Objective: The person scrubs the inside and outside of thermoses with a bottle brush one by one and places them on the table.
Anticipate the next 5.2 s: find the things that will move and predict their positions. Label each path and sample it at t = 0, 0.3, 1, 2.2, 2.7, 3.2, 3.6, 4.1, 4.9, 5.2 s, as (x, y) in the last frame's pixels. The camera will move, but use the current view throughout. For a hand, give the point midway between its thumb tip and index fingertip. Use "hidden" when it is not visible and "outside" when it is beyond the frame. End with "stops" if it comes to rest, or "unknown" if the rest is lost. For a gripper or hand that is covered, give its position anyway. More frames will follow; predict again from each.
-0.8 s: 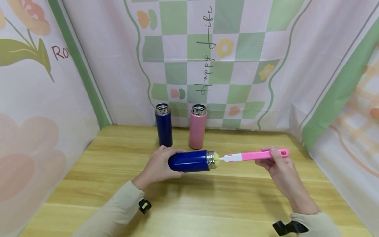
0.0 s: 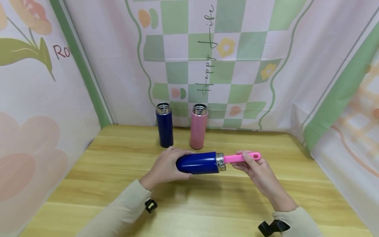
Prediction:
blue thermos: (201, 163) (199, 164) (193, 162) (188, 158) (190, 159) (193, 163) (202, 166) (203, 165) (194, 162) (193, 163)
pink-handled bottle brush with yellow sponge: (226, 159) (226, 160) (236, 156) (245, 154) (245, 154) (240, 157) (228, 161) (229, 160) (235, 157) (239, 157)
left hand: (201, 164) (200, 165) (194, 164) (189, 160) (191, 162) (195, 165) (203, 169) (204, 168) (195, 165) (195, 166)
right hand: (247, 155) (250, 154) (271, 149) (282, 147) (282, 147) (275, 149) (256, 154) (248, 155) (268, 150) (273, 150)

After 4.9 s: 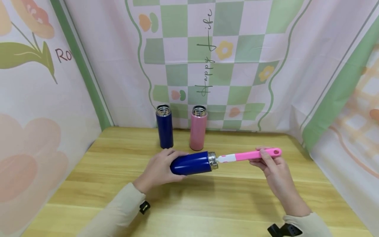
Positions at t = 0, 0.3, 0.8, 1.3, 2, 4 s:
blue thermos: (194, 163) (193, 164) (191, 165) (190, 165) (186, 168) (184, 163)
pink-handled bottle brush with yellow sponge: (234, 157) (238, 157) (245, 157) (254, 156) (269, 151) hidden
left hand: (195, 166) (194, 166) (193, 167) (192, 168) (188, 169) (187, 165)
right hand: (266, 151) (271, 150) (280, 149) (290, 147) (307, 146) unknown

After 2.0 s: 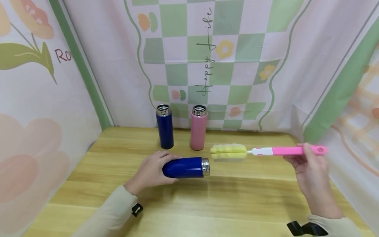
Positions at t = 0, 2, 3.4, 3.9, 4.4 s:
blue thermos: (186, 168) (184, 163) (187, 163) (185, 158) (180, 156)
pink-handled bottle brush with yellow sponge: (269, 151) hidden (259, 152) stops
left hand: (188, 169) (187, 166) (188, 165) (187, 160) (186, 157)

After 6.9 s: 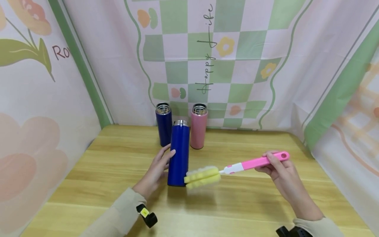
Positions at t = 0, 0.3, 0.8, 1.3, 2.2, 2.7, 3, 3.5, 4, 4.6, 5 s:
blue thermos: (179, 154) (180, 157) (181, 161) (181, 163) (183, 159) (181, 155) (178, 153) (179, 155) (181, 160) (182, 165) (182, 166)
pink-handled bottle brush with yellow sponge: (239, 167) (240, 162) (245, 154) (248, 148) (245, 148) (244, 159) (244, 167) (243, 167) (244, 163) (248, 155) (249, 150)
left hand: (181, 147) (182, 149) (186, 153) (189, 157) (189, 154) (182, 150) (181, 149) (182, 151) (185, 155) (189, 158) (191, 160)
right hand: (273, 157) (275, 154) (282, 150) (286, 147) (284, 149) (281, 153) (280, 156) (279, 156) (281, 155) (286, 152) (287, 150)

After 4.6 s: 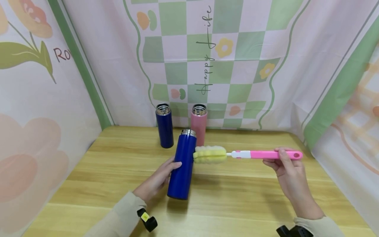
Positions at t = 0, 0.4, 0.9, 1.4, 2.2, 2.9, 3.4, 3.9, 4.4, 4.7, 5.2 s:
blue thermos: (182, 165) (182, 166) (183, 167) (184, 164) (179, 156) (178, 157) (180, 162) (181, 166) (181, 168) (182, 168) (181, 164)
pink-handled bottle brush with yellow sponge: (248, 155) (249, 150) (250, 147) (248, 148) (242, 159) (242, 171) (244, 160) (249, 150) (250, 147) (252, 146) (249, 147)
left hand: (189, 158) (191, 160) (191, 161) (190, 158) (180, 152) (182, 154) (186, 160) (187, 161) (190, 163) (190, 162) (189, 158)
right hand: (285, 151) (286, 150) (287, 149) (285, 150) (278, 154) (276, 157) (279, 153) (286, 149) stops

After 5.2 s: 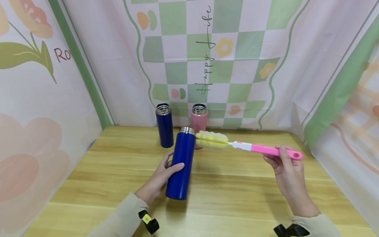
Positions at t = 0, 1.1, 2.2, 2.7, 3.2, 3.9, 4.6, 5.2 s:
blue thermos: (181, 164) (177, 156) (180, 162) (182, 166) (180, 168) (182, 163) (177, 160) (179, 164)
pink-handled bottle brush with yellow sponge: (249, 147) (243, 167) (242, 160) (244, 147) (244, 144) (242, 149) (243, 173) (242, 171)
left hand: (189, 157) (179, 151) (183, 158) (184, 159) (188, 158) (184, 154) (178, 152) (181, 155)
right hand: (286, 149) (278, 157) (277, 155) (280, 146) (282, 144) (279, 148) (277, 160) (276, 159)

